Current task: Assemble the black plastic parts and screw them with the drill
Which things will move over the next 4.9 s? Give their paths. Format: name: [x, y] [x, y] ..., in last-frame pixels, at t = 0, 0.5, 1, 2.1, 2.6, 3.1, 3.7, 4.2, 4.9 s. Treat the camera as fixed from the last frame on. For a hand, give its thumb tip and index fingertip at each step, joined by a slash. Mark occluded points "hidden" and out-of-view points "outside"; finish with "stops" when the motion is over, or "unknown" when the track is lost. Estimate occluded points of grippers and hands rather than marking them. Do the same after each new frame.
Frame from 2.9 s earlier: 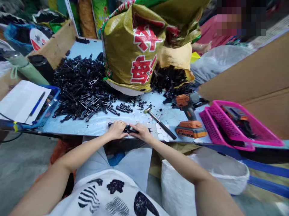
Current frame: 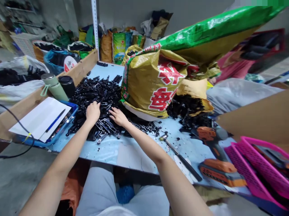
black plastic slotted link: [94, 108] [117, 145] [121, 148] [124, 148] [127, 152] [127, 152] [129, 151] [140, 152] [141, 150]
black plastic channel piece: hidden hidden hidden [151, 158] [146, 164] [148, 163] [154, 155] [157, 161] [151, 156]
left hand: [99, 104]/[97, 105] [127, 150]/[130, 152] [135, 107]/[136, 95] [126, 152]/[126, 147] [128, 155]/[128, 149] [129, 157]/[129, 151] [132, 157]/[132, 151] [145, 157]/[145, 147] [142, 154]/[145, 146]
right hand: [111, 116]/[109, 111] [159, 112]/[154, 118] [164, 110]/[159, 115] [150, 162]/[147, 151] [151, 168]/[144, 156] [146, 166]/[141, 161] [147, 155]/[150, 146] [150, 156]/[146, 144] [145, 159]/[146, 143]

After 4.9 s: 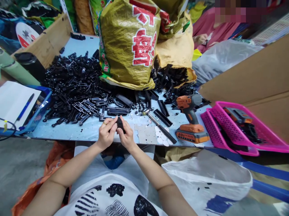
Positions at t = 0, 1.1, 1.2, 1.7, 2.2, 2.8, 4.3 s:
black plastic channel piece: [120, 125] [125, 132] [124, 131] [121, 135] [124, 134] [123, 135] [123, 131]
long black plastic arm: hidden hidden [156, 77] [133, 130] [130, 141] [131, 140] [141, 136]
left hand: [115, 125]/[118, 117] [118, 132]/[125, 128] [118, 132]/[124, 127] [119, 116]/[121, 112] [123, 132]/[125, 127] [129, 144]/[126, 132] [112, 122]/[111, 123]

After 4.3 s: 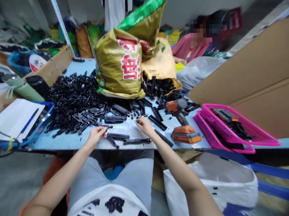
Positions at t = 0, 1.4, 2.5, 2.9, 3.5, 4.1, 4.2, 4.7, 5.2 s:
black plastic channel piece: [118, 136] [127, 141] [119, 165] [133, 182] [113, 125] [110, 124] stops
long black plastic arm: [137, 142] [135, 141] [129, 167] hidden hidden hidden hidden hidden hidden
black plastic channel piece: hidden hidden hidden hidden [123, 106] [123, 133] [124, 136] [118, 135] [117, 128]
black plastic slotted link: hidden hidden hidden hidden hidden [82, 127] [81, 130] [110, 128] [111, 130]
left hand: [108, 129]/[108, 130] [125, 146]/[127, 136] [115, 157]/[111, 160] [119, 179]/[133, 160] [111, 119]/[111, 113] [89, 116]/[89, 115] [90, 118]/[91, 115] [110, 129]/[112, 125] [111, 131]/[113, 124]
right hand: [136, 124]/[135, 122] [132, 146]/[128, 137] [133, 173]/[138, 162] [115, 148]/[115, 144] [123, 109]/[124, 105] [127, 138]/[125, 131] [126, 139]/[124, 132] [117, 126]/[114, 123] [115, 132]/[114, 123]

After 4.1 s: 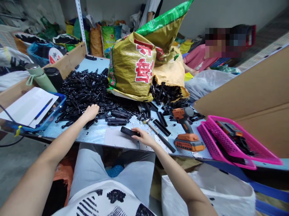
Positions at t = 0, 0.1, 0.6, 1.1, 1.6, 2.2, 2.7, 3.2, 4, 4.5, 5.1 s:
black plastic channel piece: [130, 132] [130, 135] [125, 133] [126, 127] [122, 125] [120, 121] [119, 135] [123, 137] [122, 137] [121, 136] [118, 137]
black plastic slotted link: [90, 122] [90, 124] [119, 126] [120, 127] [119, 125] [118, 122] [117, 142] [117, 143] [117, 143] [118, 143] hidden
long black plastic arm: hidden hidden hidden hidden hidden hidden hidden hidden [163, 86] [160, 98] [130, 144]
left hand: [98, 112]/[98, 111] [99, 114]/[100, 111] [119, 127]/[120, 123] [120, 129]/[122, 122] [118, 127]/[119, 120] [116, 123]/[119, 118] [112, 135]/[109, 127] [121, 135]/[122, 131] [116, 135]/[117, 130] [117, 134]/[118, 127] [127, 137]/[127, 134]
right hand: [133, 137]/[131, 131] [132, 138]/[130, 131] [126, 125]/[122, 121] [124, 130]/[123, 121] [121, 127]/[121, 117] [120, 127]/[121, 116] [122, 134]/[121, 128] [143, 121]/[142, 119] [159, 88]/[160, 89] [157, 97]/[155, 94] [129, 147]/[130, 142]

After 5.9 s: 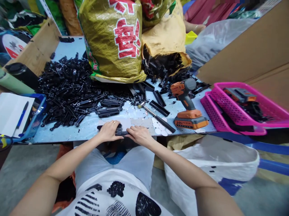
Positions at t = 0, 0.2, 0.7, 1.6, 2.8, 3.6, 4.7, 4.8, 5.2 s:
black plastic channel piece: [117, 129] [118, 128] [117, 128] [119, 127] [125, 129] [127, 128] [121, 128] [121, 129] [121, 125]
long black plastic arm: [126, 133] [128, 132] [127, 129] [135, 131] [135, 128] [134, 129] [130, 129] [129, 130] [128, 126]
left hand: [124, 138]/[120, 125] [123, 135]/[119, 123] [122, 133]/[118, 125] [123, 108]/[125, 106] [122, 132]/[123, 125] [128, 133]/[127, 125] [121, 134]/[120, 124] [123, 135]/[121, 125] [122, 132]/[119, 124]
right hand: [126, 135]/[129, 131] [126, 134]/[128, 130] [125, 130]/[128, 128] [133, 105]/[134, 105] [130, 128]/[127, 125] [133, 132]/[128, 125] [125, 133]/[122, 124] [126, 132]/[122, 124] [126, 131]/[125, 124]

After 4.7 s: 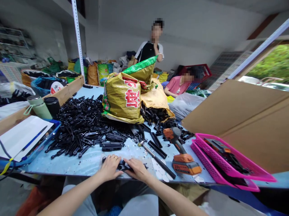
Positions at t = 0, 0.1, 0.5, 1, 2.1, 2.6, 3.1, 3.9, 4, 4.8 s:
black plastic channel piece: [122, 165] [122, 166] [122, 162] [117, 166] [123, 183] [125, 206] [118, 159] [115, 147] stops
long black plastic arm: [130, 168] [130, 168] [128, 164] [127, 167] [131, 183] hidden hidden hidden hidden hidden
black plastic slotted link: hidden hidden hidden hidden hidden hidden hidden [93, 121] [93, 122] [101, 162]
black plastic channel piece: hidden hidden hidden hidden hidden hidden hidden [115, 133] [120, 134] [132, 160]
left hand: [122, 172]/[122, 159] [123, 173]/[122, 161] [123, 169]/[121, 160] [115, 155]/[113, 161] [116, 176]/[109, 174] outside/[125, 183] [119, 169]/[120, 154] [99, 121]/[96, 121] [99, 122]/[97, 122] [104, 161]/[103, 160]
right hand: [126, 171]/[124, 160] [127, 170]/[124, 160] [127, 169]/[126, 160] [125, 170]/[129, 170] [132, 188]/[137, 178] [126, 177]/[116, 170] [116, 144]/[116, 134] [115, 133]/[115, 133] [123, 132]/[123, 133] [139, 163]/[137, 157]

